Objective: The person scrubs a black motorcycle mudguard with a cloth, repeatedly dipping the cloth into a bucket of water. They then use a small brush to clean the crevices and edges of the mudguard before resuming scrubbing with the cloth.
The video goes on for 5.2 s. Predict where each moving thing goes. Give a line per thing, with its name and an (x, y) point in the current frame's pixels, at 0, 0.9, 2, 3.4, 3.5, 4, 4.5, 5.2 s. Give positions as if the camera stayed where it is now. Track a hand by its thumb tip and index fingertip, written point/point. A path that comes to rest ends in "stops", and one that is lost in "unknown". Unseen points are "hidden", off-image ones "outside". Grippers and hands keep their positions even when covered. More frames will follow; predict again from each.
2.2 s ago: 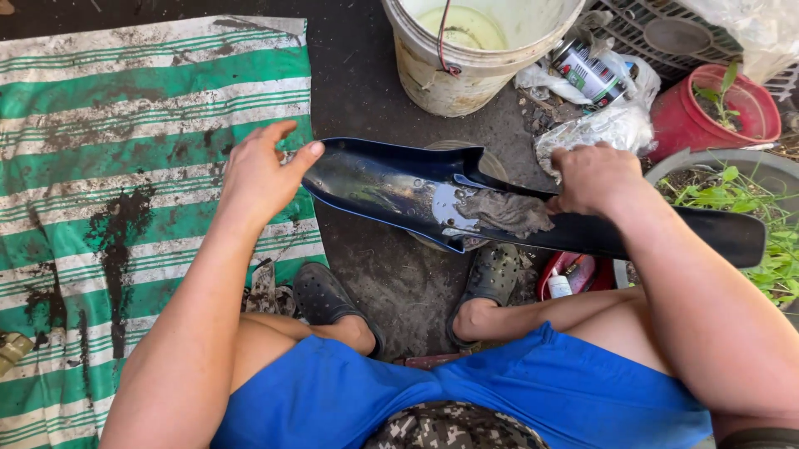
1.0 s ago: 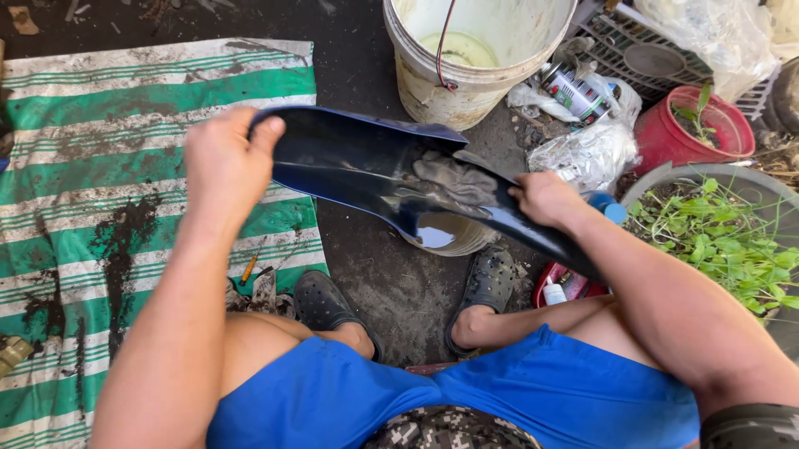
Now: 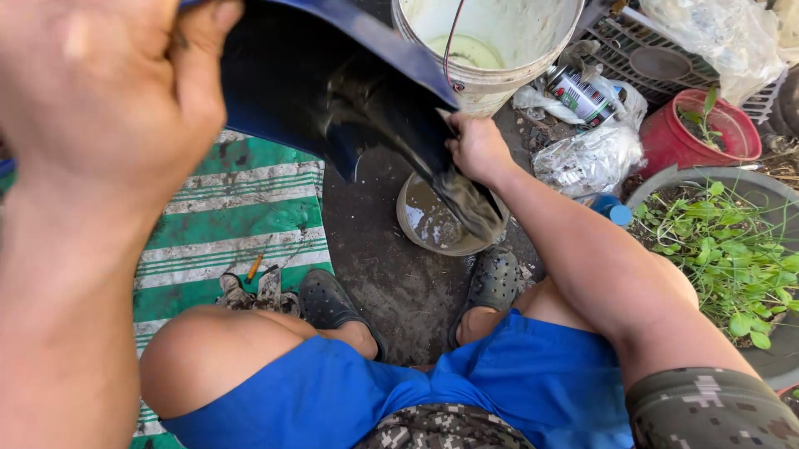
black and blue motorcycle mudguard: (350, 94) (311, 108) (300, 106) (421, 162) (424, 163) (426, 159) (394, 150) (346, 128)
dirty gray cloth: (468, 203) (449, 194) (463, 156) (486, 168) (516, 179) (506, 169) (471, 161) (426, 147)
left hand: outside/(182, 24) (137, 31)/(138, 36) (153, 35)/(154, 5) (263, 139)/(270, 123) (260, 141)/(269, 129) (254, 126)/(270, 129) (255, 117)/(275, 120) (251, 117)/(276, 110)
right hand: (453, 144)/(450, 134) (452, 210)/(459, 194) (469, 159)/(476, 145) (498, 171)/(478, 158) (497, 181)/(495, 170) (468, 247)/(459, 249) (418, 254)/(427, 237) (268, 260)/(266, 249)

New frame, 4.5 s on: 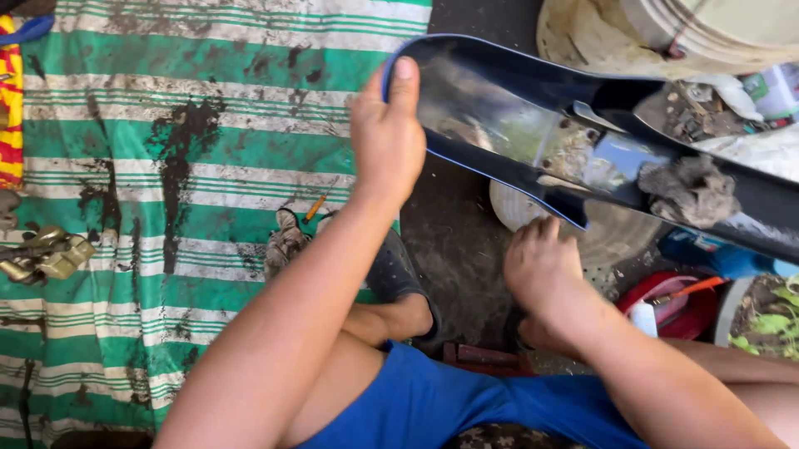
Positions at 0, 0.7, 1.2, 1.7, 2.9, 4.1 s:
black and blue motorcycle mudguard: (581, 150) (545, 115) (565, 115) (628, 162) (607, 172) (586, 186)
dirty gray cloth: (687, 191) (625, 140) (638, 145) (708, 213) (687, 227) (683, 207)
small orange-handled brush tool: (315, 208) (315, 208) (315, 208) hidden (666, 186) (630, 170)
left hand: (402, 62)/(409, 59) (403, 64)/(428, 52) (414, 64)/(433, 37) (489, 67)/(507, 31) (436, 77)/(431, 62) (407, 131)/(393, 98)
right hand: (518, 251)/(528, 229) (331, 203)/(328, 189) (318, 205)/(319, 198) (386, 248)/(391, 246) (663, 196)/(660, 175) (647, 178)/(645, 167)

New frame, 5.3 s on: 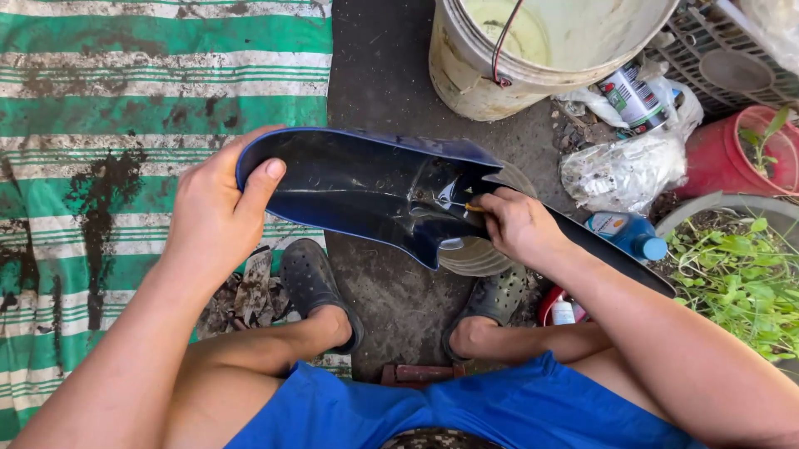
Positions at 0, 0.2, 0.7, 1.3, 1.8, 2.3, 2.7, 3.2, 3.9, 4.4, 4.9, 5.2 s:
dirty gray cloth: hidden hidden (530, 207) (538, 206) (541, 208) (543, 214) hidden hidden (549, 218) (545, 217) hidden hidden
small orange-handled brush tool: (473, 207) (470, 211) (472, 215) (477, 214) (475, 217) (464, 213) (472, 211) (472, 207) (462, 204) (463, 221) (481, 222) (482, 226)
left hand: (268, 157)/(282, 128) (265, 160)/(277, 127) (275, 164)/(281, 132) (272, 165)/(277, 132) (275, 167)/(277, 134) (278, 163)/(283, 132) (276, 163)/(279, 130) (277, 164)/(280, 129) (279, 169)/(283, 135) stops
right hand: (486, 213)/(473, 206) (486, 223)/(473, 215) (486, 224)/(471, 212) (495, 224)/(487, 219) (491, 227)/(480, 218) (482, 221)/(466, 212) (491, 221)/(478, 207) (495, 223)/(477, 203) (483, 218)/(465, 199) (481, 227)/(462, 214) (499, 228)/(479, 215) (501, 235)/(476, 222)

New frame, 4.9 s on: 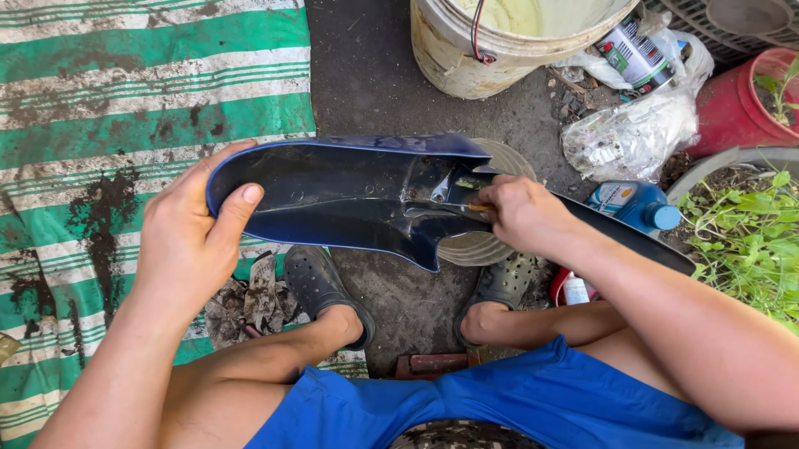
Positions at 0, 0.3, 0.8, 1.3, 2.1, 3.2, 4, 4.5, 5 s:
small orange-handled brush tool: (477, 208) (479, 212) (470, 203) (461, 194) hidden (503, 181) (505, 191) hidden hidden
left hand: (251, 187)/(249, 149) (252, 184)/(247, 148) (229, 183)/(231, 149) (235, 175)/(237, 144) (241, 164)/(250, 145) (252, 162)/(250, 129) (249, 163)/(249, 127) (260, 171)/(264, 136) (254, 183)/(260, 142)
right hand: (496, 213)/(475, 201) (499, 220)/(473, 209) (502, 215)/(485, 196) (483, 217)/(460, 188) (516, 216)/(510, 206) (532, 200)/(516, 193) (532, 206)/(523, 204) (478, 217)/(466, 216) (491, 208)/(494, 207)

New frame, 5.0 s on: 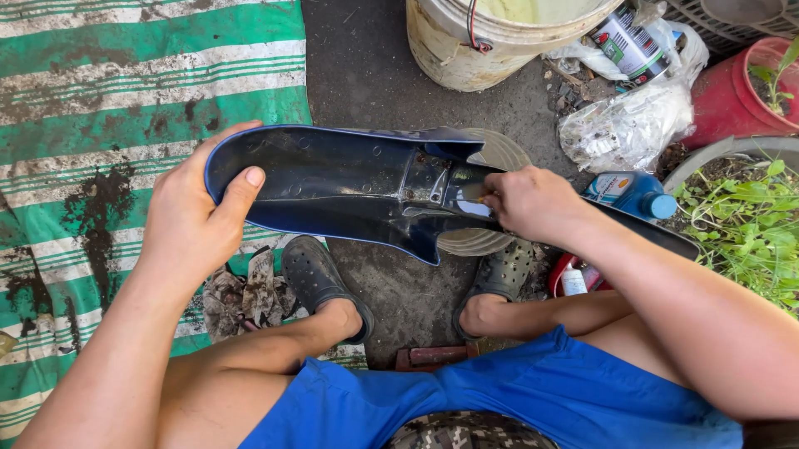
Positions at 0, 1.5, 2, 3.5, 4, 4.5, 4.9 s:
small orange-handled brush tool: hidden (441, 221) (446, 210) (450, 213) (461, 218) (460, 219) (469, 219)
right hand: (489, 199)/(491, 198) (456, 226)/(437, 217) (462, 220)/(443, 215) (462, 228)/(451, 218) (469, 223)/(478, 233) (481, 228)/(484, 234) (490, 227)/(496, 235)

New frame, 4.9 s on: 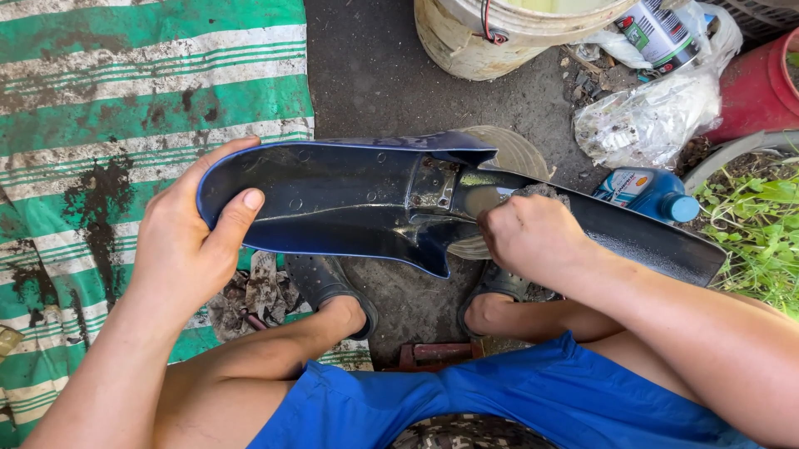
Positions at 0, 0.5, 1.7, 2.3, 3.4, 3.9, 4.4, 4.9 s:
dirty gray cloth: (542, 200) (545, 202) (546, 201) (550, 195) (551, 191) (548, 197) (541, 228) (513, 206)
small orange-handled brush tool: (478, 221) (480, 223) (473, 217) (477, 220) (479, 218) (455, 215) (600, 222) (623, 257)
left hand: (253, 194)/(252, 147) (253, 191)/(252, 145) (252, 196)/(253, 149) (251, 202)/(250, 157) (252, 200)/(250, 155) (251, 194)/(247, 147) (251, 178)/(250, 125) (253, 167)/(254, 121)
right hand: (501, 230)/(507, 238) (502, 238)/(507, 242) (507, 229)/(484, 217) (490, 228)/(472, 212) (502, 226)/(478, 210) (472, 223)/(452, 205) (624, 224)/(607, 213) (524, 217)/(528, 215)

